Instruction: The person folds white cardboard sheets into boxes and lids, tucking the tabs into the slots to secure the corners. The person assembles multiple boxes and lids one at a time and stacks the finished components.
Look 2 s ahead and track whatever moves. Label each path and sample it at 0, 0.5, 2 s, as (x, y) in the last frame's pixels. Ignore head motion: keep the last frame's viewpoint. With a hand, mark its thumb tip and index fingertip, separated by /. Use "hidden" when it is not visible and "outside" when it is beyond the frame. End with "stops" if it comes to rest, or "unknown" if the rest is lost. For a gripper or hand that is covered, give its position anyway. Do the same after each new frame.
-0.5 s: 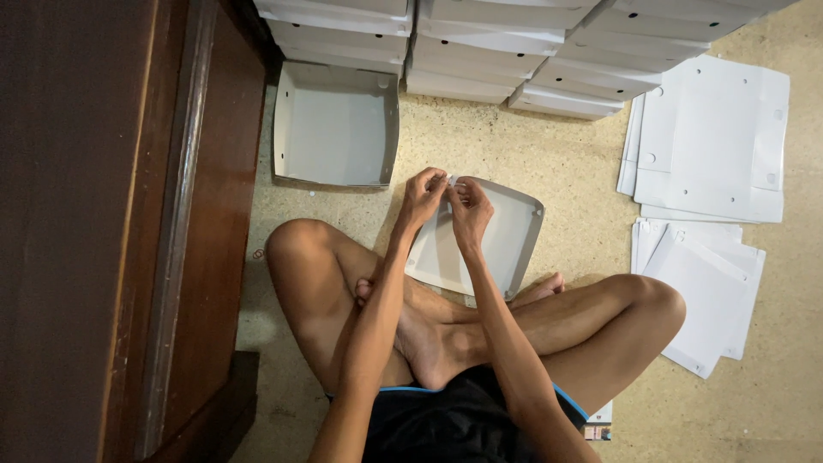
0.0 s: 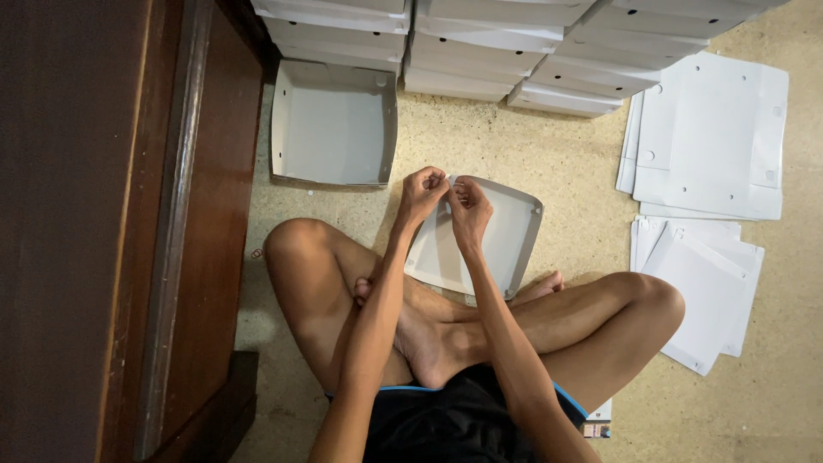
left hand: (448, 182)/(446, 182) (449, 181)/(448, 184) (431, 220)/(432, 211)
right hand: (447, 185)/(455, 180) (453, 184)/(452, 180) (414, 266)/(425, 268)

